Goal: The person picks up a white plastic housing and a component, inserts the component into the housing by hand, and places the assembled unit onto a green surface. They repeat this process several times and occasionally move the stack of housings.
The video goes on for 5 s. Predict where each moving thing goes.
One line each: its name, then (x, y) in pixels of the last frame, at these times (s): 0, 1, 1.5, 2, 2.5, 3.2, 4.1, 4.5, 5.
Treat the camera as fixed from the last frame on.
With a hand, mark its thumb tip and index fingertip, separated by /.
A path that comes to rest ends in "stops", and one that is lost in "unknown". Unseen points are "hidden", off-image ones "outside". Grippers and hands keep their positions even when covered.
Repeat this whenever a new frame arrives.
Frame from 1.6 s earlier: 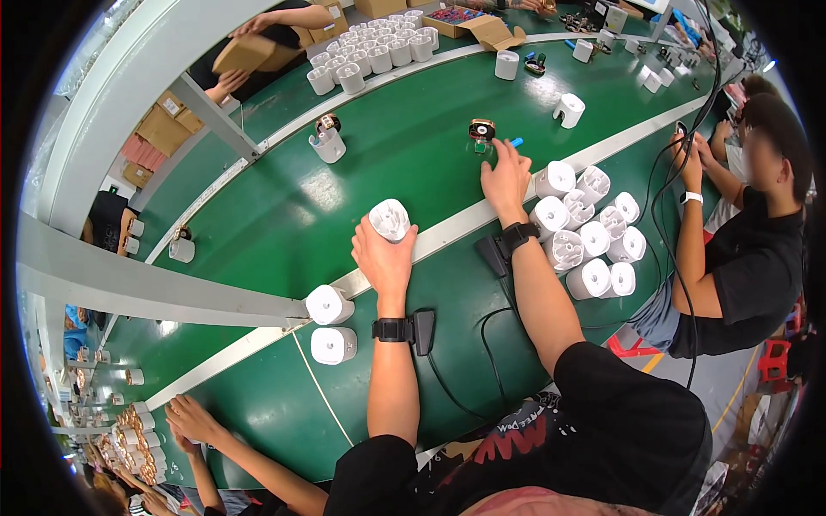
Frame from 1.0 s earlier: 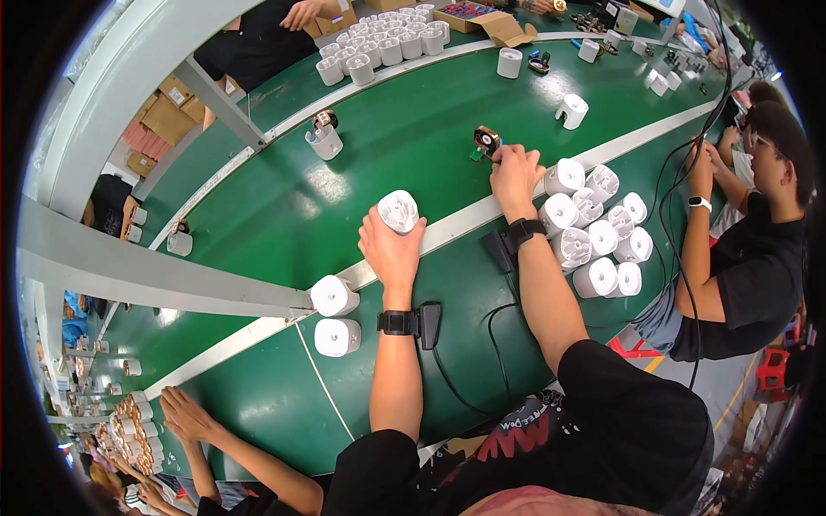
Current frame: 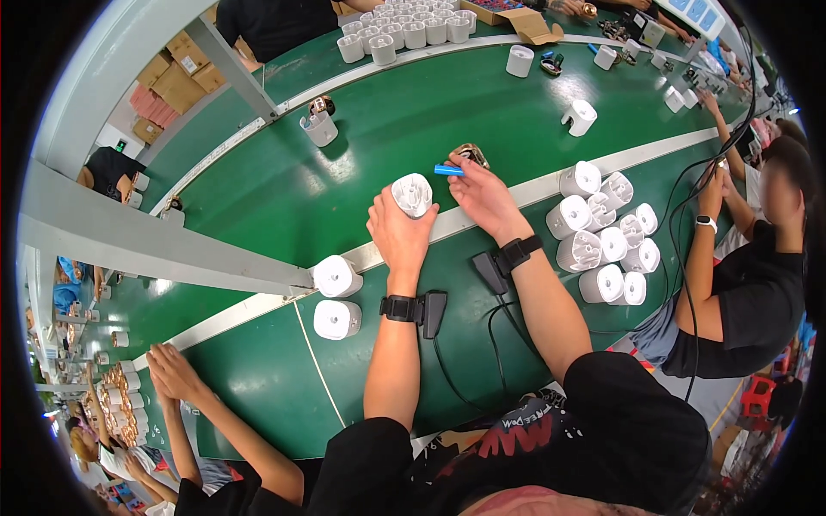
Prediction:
white plastic housing: (412, 195) (420, 193) (409, 195) (405, 192) (405, 194) (379, 192) (315, 210) stops
gold component with blue battery: (467, 159) (468, 160) (444, 168) (436, 165) (435, 165) (422, 177) (350, 207) stops
white plastic housing: (580, 117) (580, 117) (580, 117) (580, 117) (580, 117) (580, 117) (511, 138) (431, 172) (417, 182)
left hand: (435, 210)/(398, 188) (433, 208)/(408, 175) (430, 207)/(398, 179) (426, 205)/(391, 182) (421, 206)/(392, 186) (399, 199)/(365, 188) (369, 203)/(325, 194) (407, 189)/(378, 173) (413, 188)/(380, 175)
right hand: (466, 159)/(454, 158) (442, 178)/(441, 166) (429, 199)/(422, 175) (418, 209)/(409, 177) (417, 203)/(412, 180) (411, 211)/(398, 188) (487, 158)/(500, 149) (420, 188)/(428, 183) (411, 203)/(415, 198)

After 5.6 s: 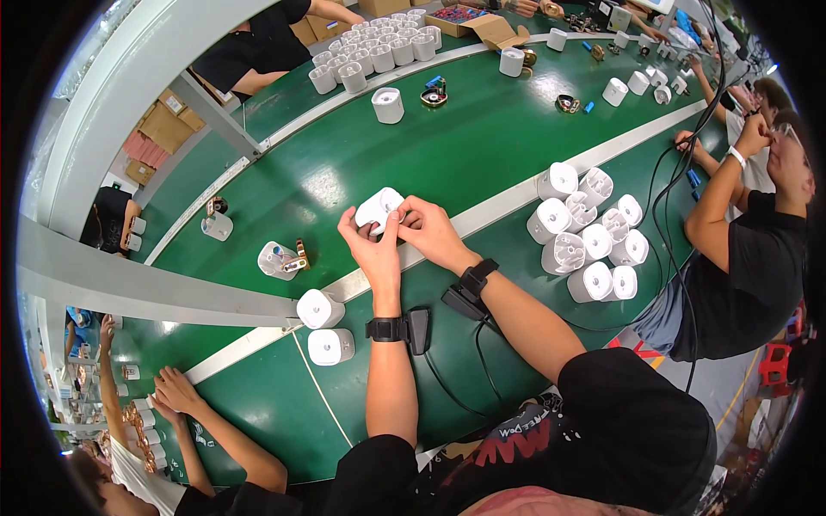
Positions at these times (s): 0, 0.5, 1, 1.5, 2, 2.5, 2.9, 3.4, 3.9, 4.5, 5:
left hand: (393, 213)/(353, 207) (395, 213)/(356, 206) (393, 214)/(358, 208) (396, 216)/(357, 208) (396, 218)/(356, 209) (394, 219)/(347, 206) (404, 218)/(363, 198) (401, 218)/(358, 204) (406, 222)/(371, 202) (398, 221)/(366, 206) (392, 221)/(360, 210)
right hand: (392, 225)/(398, 220) (392, 224)/(399, 219) (391, 224)/(398, 220) (393, 227)/(398, 220) (395, 229)/(398, 221) (396, 225)/(397, 218) (405, 213)/(403, 209) (404, 212)/(402, 211) (404, 210)/(403, 210) (458, 170)/(459, 166) (483, 162)/(499, 145)

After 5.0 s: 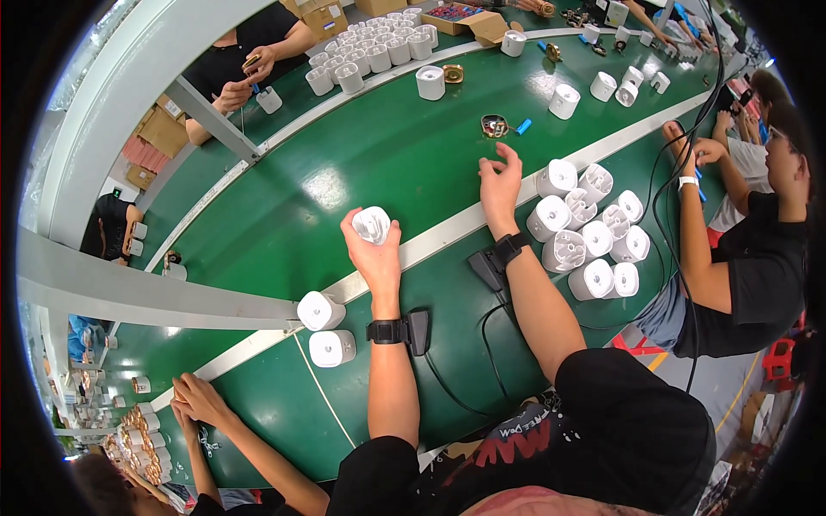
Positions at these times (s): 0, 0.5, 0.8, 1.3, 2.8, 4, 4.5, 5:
white plastic housing: (372, 226) (368, 226) (365, 226) (365, 226) (390, 222) (386, 223) (392, 222) (383, 221)
gold component with blue battery: (494, 126) (494, 126) (494, 126) (494, 126) (414, 160) (431, 192) (433, 197) (383, 186)
right hand: (482, 160)/(498, 143) (487, 156)/(511, 134) (485, 158)/(506, 137) (489, 160)/(500, 130) (442, 168)/(424, 168) (410, 198)/(415, 189) (404, 205)/(419, 191) (401, 215)/(411, 202)

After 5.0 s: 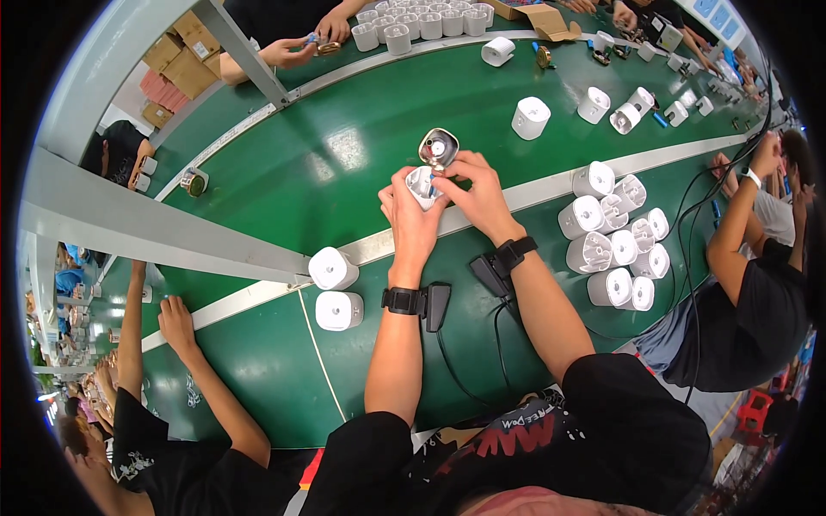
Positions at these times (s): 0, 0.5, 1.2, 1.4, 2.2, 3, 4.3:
white plastic housing: (423, 186) (417, 187) (362, 189) (356, 192) (262, 230) stops
gold component with blue battery: (438, 148) (444, 158) (397, 178) (388, 178) (276, 226) stops
white plastic housing: (530, 117) (530, 117) (530, 117) (509, 122) (325, 372) (340, 365) (340, 365)
white plastic housing: (594, 104) (594, 104) (594, 104) (594, 104) (594, 104) (594, 104) (521, 119)
left hand: (449, 198)/(416, 169) (433, 197)/(402, 172) (382, 196)/(332, 192) (382, 197)/(329, 195) (435, 193)/(433, 184) (427, 190)/(426, 185) (452, 198)/(449, 193)
right hand: (434, 185)/(446, 174) (421, 196)/(426, 188) (504, 150)/(518, 128) (496, 145)/(508, 136) (353, 378)/(339, 366) (480, 145)/(475, 145) (519, 141)/(529, 137)

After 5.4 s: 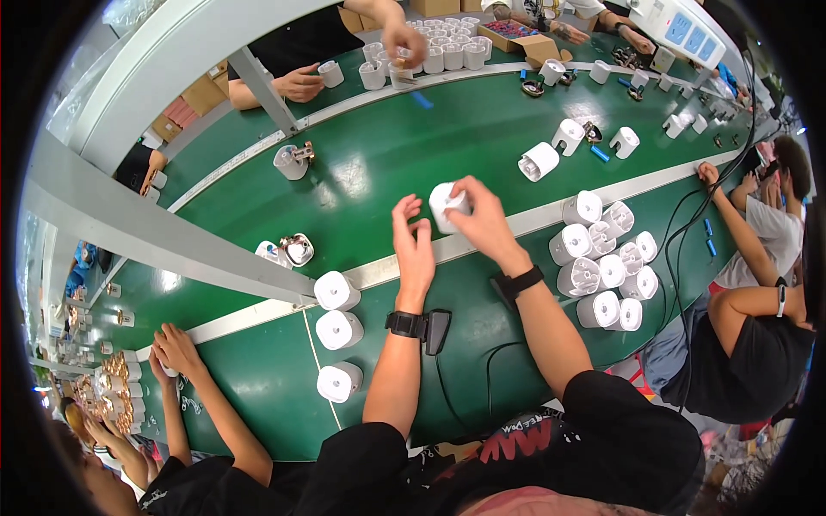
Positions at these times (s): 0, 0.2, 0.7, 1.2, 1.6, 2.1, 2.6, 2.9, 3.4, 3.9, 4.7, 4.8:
white plastic housing: (449, 206) (428, 216) (471, 239) (474, 251) (472, 253) (472, 253) (472, 253) (472, 253) (472, 253) (472, 253) (465, 251) (465, 253)
white plastic housing: (538, 161) (538, 161) (541, 163) (532, 167) (468, 168) (367, 309) stops
gold component with blue battery: (591, 132) (591, 132) (591, 132) (591, 132) (591, 132) (591, 132) (591, 132) (591, 132) (591, 132) (591, 132) (515, 158) (515, 160)
left hand: (427, 221)/(415, 197) (438, 224)/(415, 196) (477, 258)/(472, 221) (472, 247)/(476, 224) (441, 222)/(440, 210) (453, 226)/(450, 218) (456, 222)/(457, 221) (455, 233)/(469, 229) (466, 232)/(472, 231) (459, 242)/(468, 233) (476, 277)/(475, 237) (477, 277)/(475, 237)
right hand: (450, 212)/(450, 193) (439, 219)/(435, 193) (529, 179)/(546, 166) (525, 181)/(541, 168) (484, 169)/(498, 159) (373, 301)/(373, 276) (533, 166)/(530, 166) (498, 182)/(498, 183) (507, 183)/(506, 182) (508, 186)/(509, 179) (503, 184)/(512, 173) (503, 183)/(512, 172)

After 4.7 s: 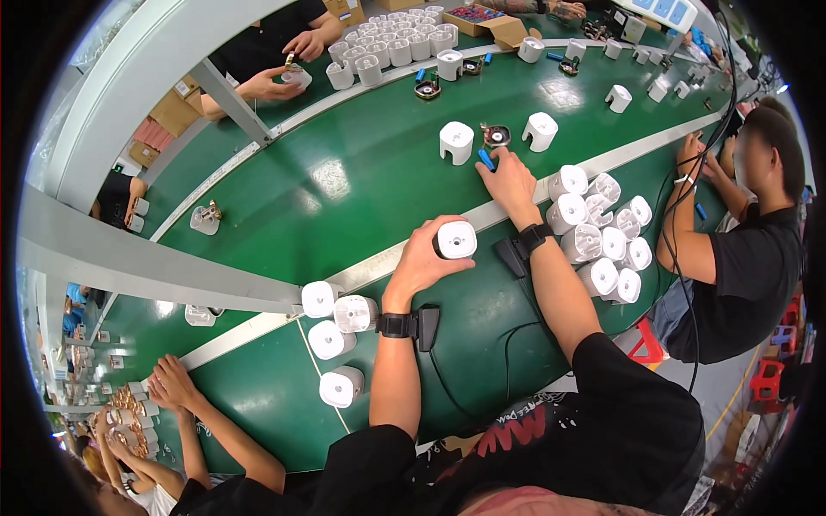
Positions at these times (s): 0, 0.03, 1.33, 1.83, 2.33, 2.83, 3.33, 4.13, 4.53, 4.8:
white plastic housing: (454, 240) (455, 242) (426, 206) (420, 210) (418, 213) (405, 220) (374, 218) (318, 245) stops
gold component with blue battery: (496, 135) (496, 138) (504, 172) (487, 179) (482, 187) (405, 186) (394, 183) (344, 226) stops
white plastic housing: (456, 142) (456, 142) (456, 142) (456, 142) (456, 142) (456, 142) (456, 142) (439, 201) (447, 246) (455, 245)
left hand: (469, 266)/(464, 225) (470, 266)/(464, 225) (441, 224)/(406, 191) (434, 226)/(405, 191) (433, 223)/(403, 194) (432, 220)/(393, 198) (407, 213)/(362, 209) (359, 234)/(321, 234) (440, 232)/(440, 217) (456, 238)/(458, 225)
right hand: (486, 169)/(493, 157) (486, 167)/(493, 156) (454, 173)/(461, 158) (438, 192)/(460, 186) (435, 202)/(454, 194) (426, 213)/(435, 192) (408, 241)/(400, 209) (432, 220)/(440, 195) (462, 258)/(448, 238) (473, 182)/(473, 160)

